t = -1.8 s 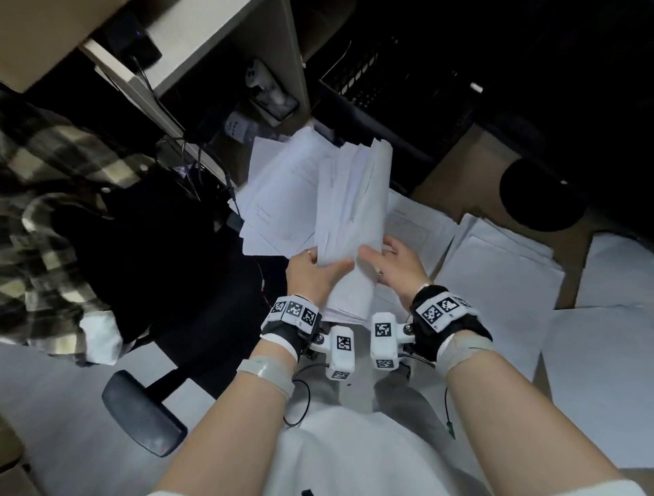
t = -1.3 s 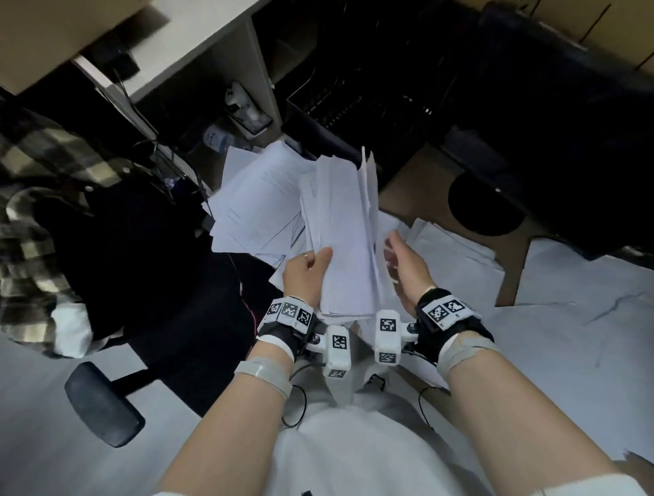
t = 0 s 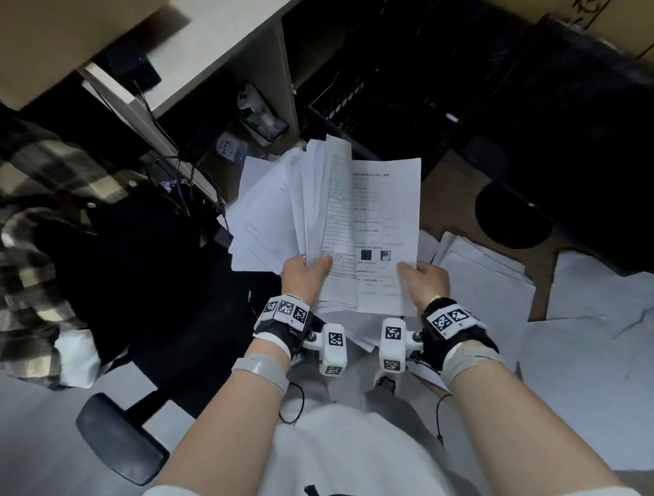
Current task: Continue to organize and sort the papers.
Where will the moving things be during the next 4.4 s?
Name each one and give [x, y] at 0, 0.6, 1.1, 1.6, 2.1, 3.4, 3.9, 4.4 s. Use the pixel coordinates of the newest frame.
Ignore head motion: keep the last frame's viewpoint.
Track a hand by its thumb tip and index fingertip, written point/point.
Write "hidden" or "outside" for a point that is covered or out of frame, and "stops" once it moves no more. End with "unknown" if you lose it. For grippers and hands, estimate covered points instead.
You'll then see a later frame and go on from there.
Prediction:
curled bundle of white papers: [323, 220] [229, 226] [242, 212] [328, 213] [374, 214] [388, 237] [363, 254] [340, 238]
printed sheet with small pictures: [384, 233] [318, 226] [284, 204] stops
blank white sheet: hidden hidden hidden [378, 220] [483, 232] [486, 292] stops
left hand: [328, 257]/[327, 271] [249, 264]/[249, 273] [256, 249]/[243, 256] [313, 236]/[296, 261] [366, 238]/[350, 264] [371, 256]/[354, 277] [348, 272]/[348, 294] [326, 252]/[321, 273]
right hand: [402, 266]/[398, 276] [342, 270]/[341, 281] [276, 220]/[298, 220] [368, 238]/[364, 241] [479, 261]/[484, 267] [425, 247]/[413, 254] [426, 283]/[421, 288] [415, 285]/[407, 291]

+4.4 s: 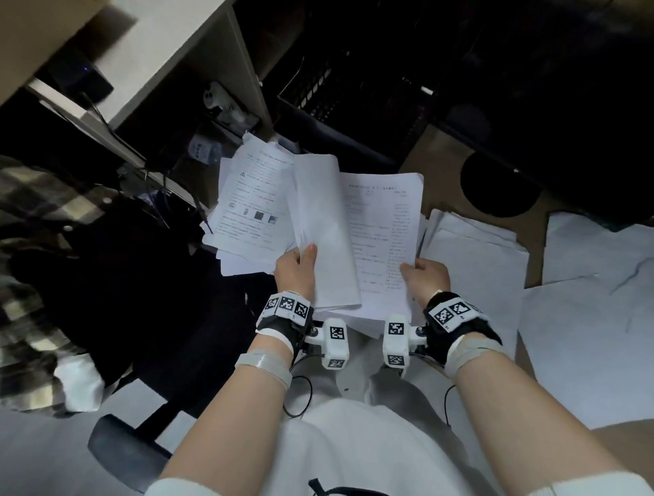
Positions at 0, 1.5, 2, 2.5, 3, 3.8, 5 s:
curled bundle of white papers: [324, 230] [406, 271] [310, 249] [218, 222] [282, 212] [413, 233] [369, 239]
sheet with printed text lines: [380, 243] [445, 289] [360, 247] [285, 193] [255, 206] stops
sheet with printed table: hidden hidden hidden hidden hidden [421, 203] [406, 234]
left hand: [311, 246]/[308, 268] [395, 285]/[391, 308] [304, 271]/[309, 284] [213, 247]/[216, 252] [278, 235]/[278, 241] [395, 250]/[397, 271] [359, 266]/[368, 274]
right hand: [405, 267]/[398, 274] [503, 319]/[494, 326] [404, 273]/[398, 274] [276, 215]/[298, 226] [313, 231]/[312, 224] [467, 236]/[450, 236] [441, 255]/[436, 269]

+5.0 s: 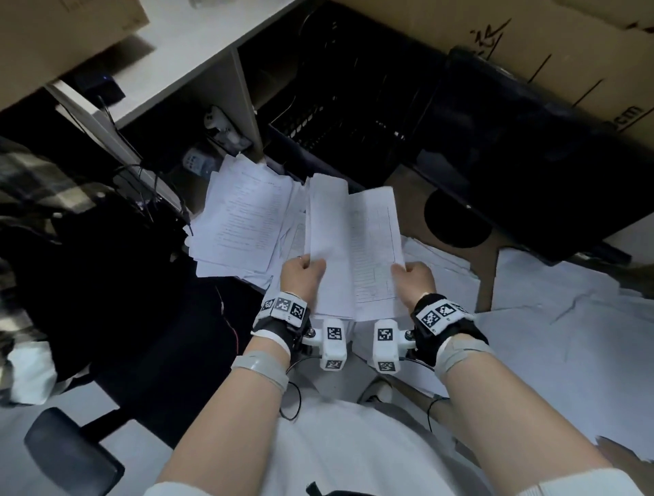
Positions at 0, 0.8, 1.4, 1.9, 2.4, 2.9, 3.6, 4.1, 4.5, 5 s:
curled bundle of white papers: [330, 243] [262, 235] [340, 235] [344, 236] [295, 241] [366, 257] [421, 277] hidden hidden hidden
sheet with printed table: [373, 253] [332, 272] [306, 248] stops
blank white sheet: hidden hidden hidden [389, 245] [343, 259] [420, 296] [448, 289] stops
blank white sheet: hidden hidden hidden hidden hidden hidden hidden [390, 257] [311, 265] [403, 288]
sheet with yellow highlights: hidden hidden hidden hidden hidden hidden [425, 254] [339, 245] [259, 246] [353, 264]
left hand: [320, 267]/[326, 274] [252, 260]/[258, 255] [336, 268]/[321, 273] [333, 247]/[322, 256] [282, 258]/[273, 259] [352, 270]/[343, 288] [408, 304]/[383, 303] [323, 260]/[320, 268] [243, 258]/[242, 268] [338, 274]/[336, 278]
right hand: [394, 266]/[389, 278] [357, 302]/[366, 304] [345, 244]/[361, 243] [391, 250]/[387, 253] [349, 263]/[350, 276] [453, 315]/[450, 318] [427, 255]/[430, 274] [398, 273]/[396, 280] [319, 277]/[316, 280] [426, 308]/[420, 305]

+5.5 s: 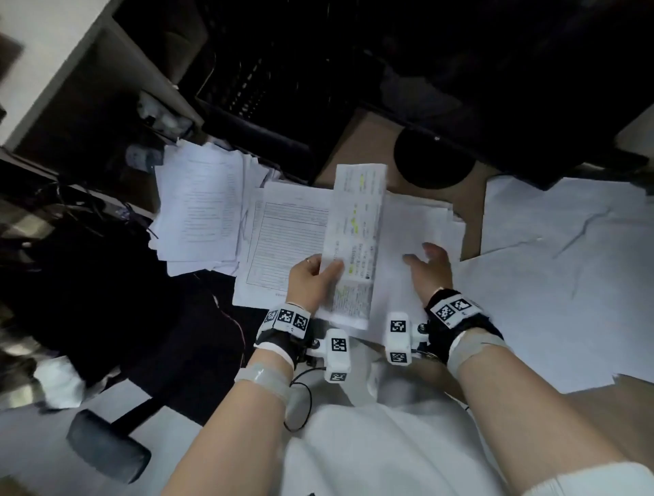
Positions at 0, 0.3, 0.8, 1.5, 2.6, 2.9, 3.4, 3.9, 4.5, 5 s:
blank white sheet: [407, 251] [407, 251] [407, 251] [407, 251] [407, 251] [407, 251] [407, 251] [389, 257] [395, 253] [394, 261]
sheet with yellow highlights: [354, 243] [306, 223] [244, 247] [273, 243] [208, 207] stops
left hand: [339, 262]/[339, 265] [278, 257]/[280, 258] [211, 266]/[217, 263] [217, 260]/[219, 255] [164, 257]/[163, 253] [261, 237]/[262, 232] [384, 293]/[373, 285] [394, 273]/[380, 268] [384, 267]/[381, 272] [398, 266]/[393, 264]
right hand: [405, 255]/[425, 247] [351, 233]/[357, 244] [252, 251]/[288, 256] [287, 256]/[288, 251] [224, 235]/[233, 228] [307, 236]/[310, 230] [423, 296]/[441, 299] [423, 271]/[423, 264] [450, 276]/[446, 294] [440, 283]/[447, 275]

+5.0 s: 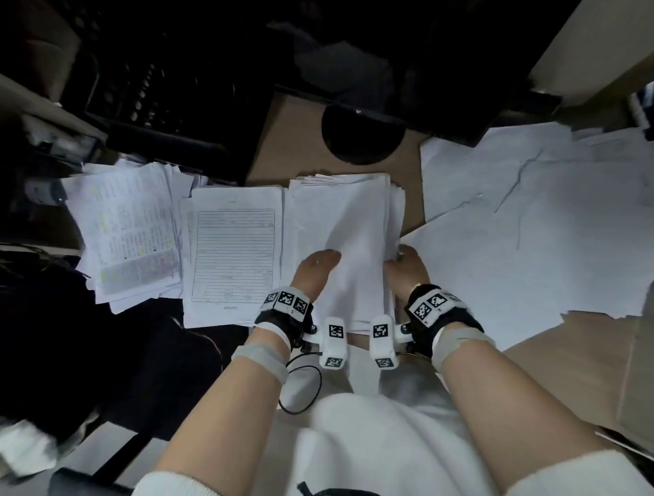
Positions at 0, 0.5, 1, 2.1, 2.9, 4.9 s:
loose bunch of blank white sheets: [480, 271] [480, 271] [487, 276] [522, 224] [559, 210] [576, 269]
left hand: [339, 256]/[336, 253] [441, 271]/[425, 277] [479, 281]/[457, 294] [497, 260]/[465, 260] [545, 227]/[531, 246] [502, 243]/[493, 241]
right hand: [387, 262]/[394, 251] [492, 272]/[511, 259] [524, 292]/[531, 287] [557, 262]/[560, 266] [606, 218]/[635, 203] [608, 304]/[616, 309]

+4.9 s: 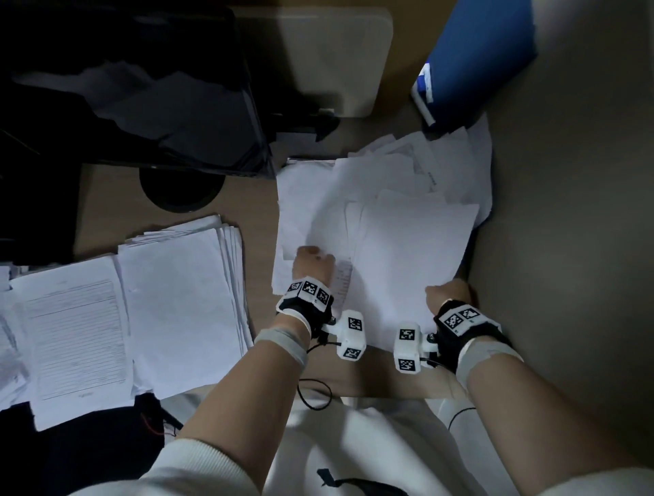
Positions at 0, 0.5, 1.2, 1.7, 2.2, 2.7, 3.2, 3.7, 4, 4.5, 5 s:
loose bunch of blank white sheets: [407, 264] [399, 256] [384, 239] [358, 246] [328, 231] [386, 240] [371, 238] [389, 251] [389, 264] [371, 249] [342, 260]
left hand: [330, 261]/[327, 258] [311, 233]/[305, 240] [291, 257]/[292, 260] [281, 276]/[276, 268] [281, 284]/[276, 280] [333, 228]/[303, 218] [326, 242]/[295, 236] [344, 257]/[334, 250] [341, 240]/[322, 228] [319, 244]/[318, 252] [323, 264]/[309, 259]
right hand: [433, 292]/[445, 292] [420, 277]/[428, 280] [391, 274]/[416, 274] [361, 251]/[385, 254] [345, 257]/[358, 260] [392, 251]/[424, 266] [401, 260]/[417, 247] [394, 272]/[414, 279] [429, 275]/[425, 268] [416, 262]/[421, 248] [367, 262]/[384, 254]

